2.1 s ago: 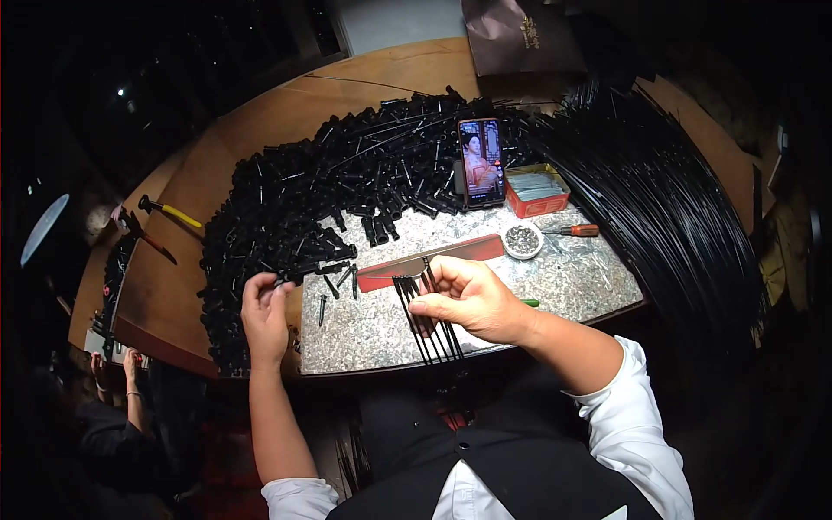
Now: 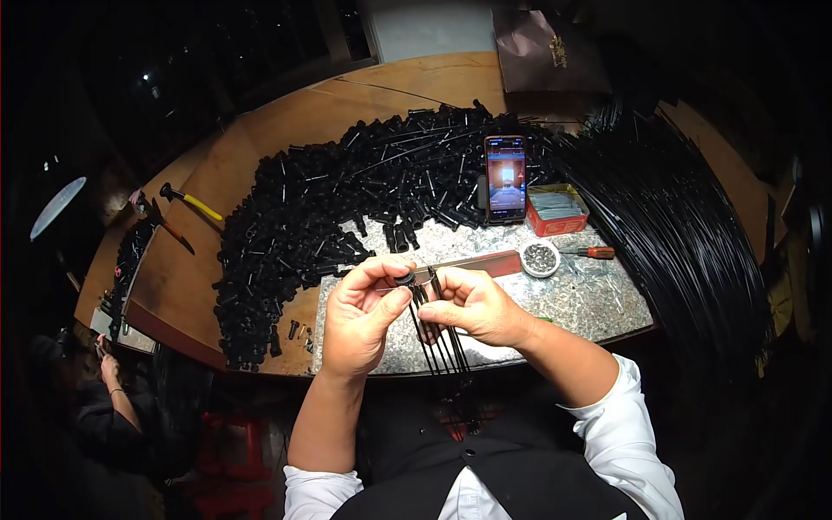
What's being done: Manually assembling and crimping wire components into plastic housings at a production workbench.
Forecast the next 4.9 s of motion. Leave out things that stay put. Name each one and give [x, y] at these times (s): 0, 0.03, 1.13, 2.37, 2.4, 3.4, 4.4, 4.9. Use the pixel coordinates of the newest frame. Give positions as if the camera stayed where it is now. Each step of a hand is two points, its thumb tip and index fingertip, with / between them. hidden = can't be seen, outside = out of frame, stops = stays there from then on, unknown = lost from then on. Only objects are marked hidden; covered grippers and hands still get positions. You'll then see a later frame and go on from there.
black plastic cylindrical hub: [407, 278] [408, 278] [411, 293] [402, 285] [399, 284] [388, 325] [372, 342] [383, 358]
wired bunch of thin black rods: [438, 330] [439, 330] [435, 338] [430, 340] [430, 342] [419, 359] [405, 370] hidden
green-handled metal pincers: [540, 321] [540, 321] [540, 321] [540, 321] [540, 321] [540, 321] [474, 324] [479, 322]
left hand: [406, 295]/[404, 270] [406, 295]/[404, 270] [398, 306]/[401, 287] [397, 298]/[387, 250] [397, 301]/[383, 259] [407, 336]/[397, 314] [395, 338]/[385, 324] [407, 346]/[401, 351]
right hand: [425, 310]/[423, 306] [425, 311]/[423, 305] [423, 313]/[421, 326] [408, 325]/[425, 326] [406, 322]/[426, 322] [394, 350]/[423, 339] [474, 344]/[483, 328] [502, 339]/[515, 328]

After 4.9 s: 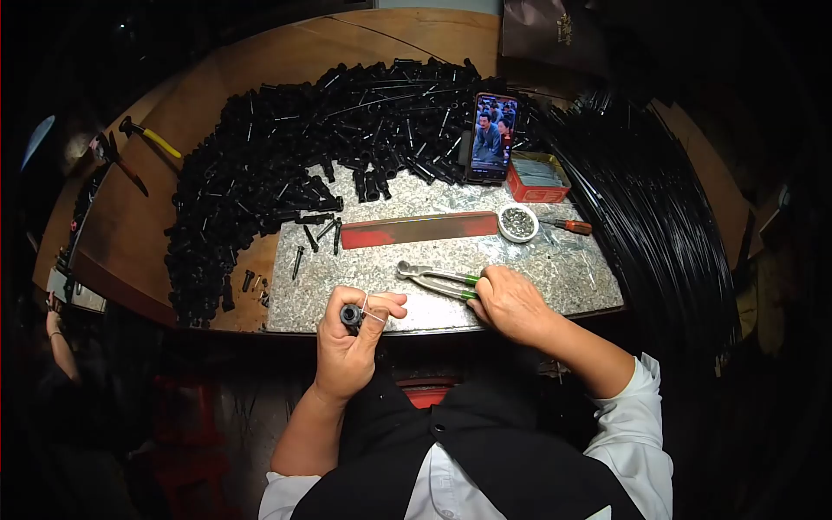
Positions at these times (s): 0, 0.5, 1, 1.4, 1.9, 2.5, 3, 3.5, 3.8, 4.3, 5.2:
black plastic cylindrical hub: [351, 316] [361, 314] [372, 322] [371, 323] [368, 349] [369, 345] [365, 343] [391, 348] [384, 347] [379, 346] [370, 356]
green-handled metal pincers: [452, 282] [442, 292] [465, 281] [454, 298] [440, 350] [441, 362] [440, 366] [454, 351] [447, 358] [440, 354] [495, 211]
left hand: [378, 303]/[371, 308] [386, 307]/[370, 312] [422, 351]/[379, 296] [424, 330]/[395, 301] [403, 384]/[397, 337] [403, 381]/[396, 342] [398, 389]/[401, 336] [428, 390]/[417, 338] [418, 387]/[414, 334] [428, 370]/[405, 325] [420, 374]/[388, 323]
right hand: [473, 303]/[488, 293] [463, 321]/[490, 313] [492, 273]/[499, 259] [492, 288]/[491, 276] [475, 369]/[487, 353] [475, 366]/[479, 375] [482, 380]/[480, 376] [499, 363]/[469, 334] [490, 375]/[462, 354] [458, 377]/[467, 362] [521, 226]/[524, 218]

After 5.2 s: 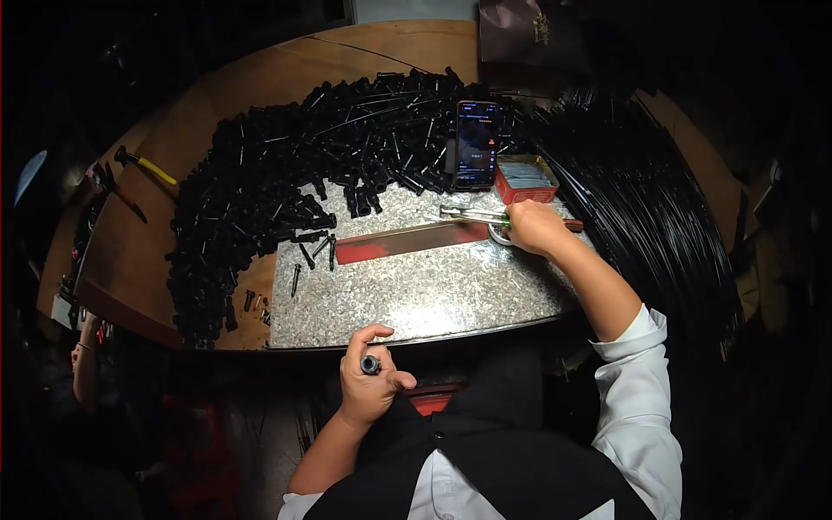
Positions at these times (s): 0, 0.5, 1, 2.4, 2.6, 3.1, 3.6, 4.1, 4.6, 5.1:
black plastic cylindrical hub: [370, 365] [374, 363] [397, 358] [375, 359] stops
green-handled metal pincers: [486, 216] [487, 211] [493, 231] [418, 348] [414, 343] [412, 341] [423, 343] [430, 343] [446, 340] [450, 350]
left hand: [419, 380]/[386, 332] [424, 377]/[389, 329] [447, 372]/[412, 316] [405, 376]/[390, 324] [401, 375]/[385, 319] [400, 378]/[383, 317] [397, 375]/[379, 315] [400, 376]/[374, 309] [411, 382]/[376, 308] [414, 382]/[378, 310]
right hand: [513, 229]/[516, 220] [513, 227]/[514, 217] [461, 274]/[458, 278] [395, 360]/[396, 352] [390, 360]/[391, 350] [395, 359]/[391, 354] [391, 361]/[387, 349] [388, 360]/[381, 345] [395, 358]/[394, 353] [395, 360]/[394, 355]

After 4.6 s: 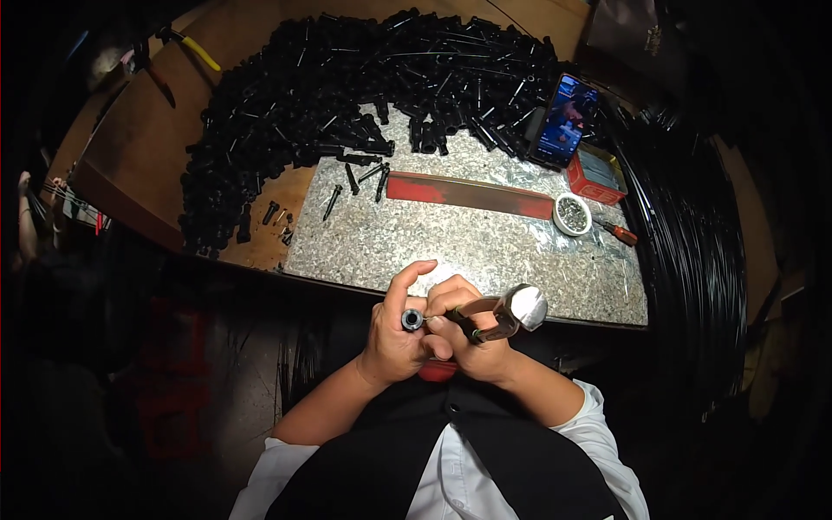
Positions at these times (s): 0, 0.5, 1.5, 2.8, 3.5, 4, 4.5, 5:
black plastic cylindrical hub: [412, 320] [413, 321] [369, 310] [402, 316] [393, 315] [388, 312] [391, 316] [387, 322]
green-handled metal pincers: [494, 317] [498, 329] [465, 298] [475, 327] [470, 330] [464, 328] [475, 333] [461, 344]
left hand: [451, 357]/[425, 259] [454, 357]/[425, 262] [416, 351]/[395, 263] [458, 333]/[436, 285] [448, 330]/[431, 294] [446, 339]/[425, 283] [447, 362]/[431, 290] [432, 341]/[432, 311]
right hand: [432, 321]/[433, 316] [431, 323]/[433, 319] [480, 351]/[474, 315] [508, 333]/[491, 296] [514, 338]/[488, 296] [507, 342]/[482, 293] [519, 344]/[485, 308] [510, 361]/[471, 314]

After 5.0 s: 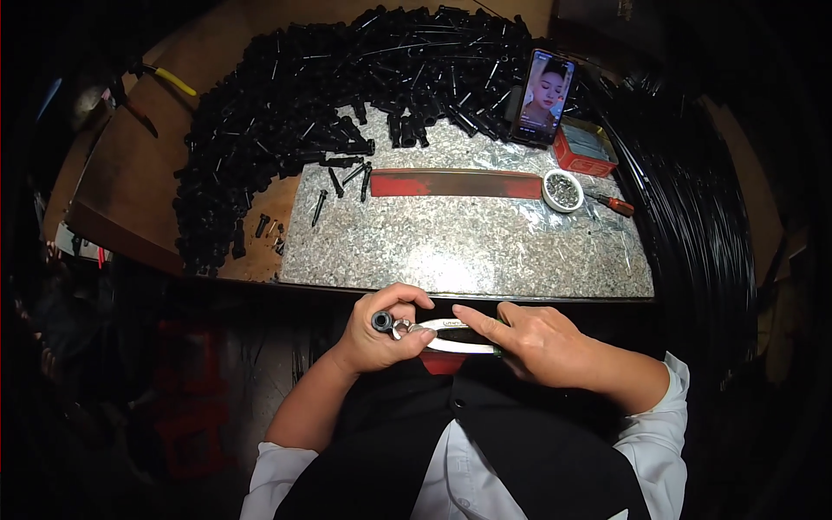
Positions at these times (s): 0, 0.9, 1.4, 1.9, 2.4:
green-handled metal pincers: [462, 335] [514, 249] stops
right hand: [511, 348]/[465, 305] [624, 216]/[630, 214] [680, 209]/[684, 203] [678, 203]/[682, 201] [686, 192]/[691, 191]

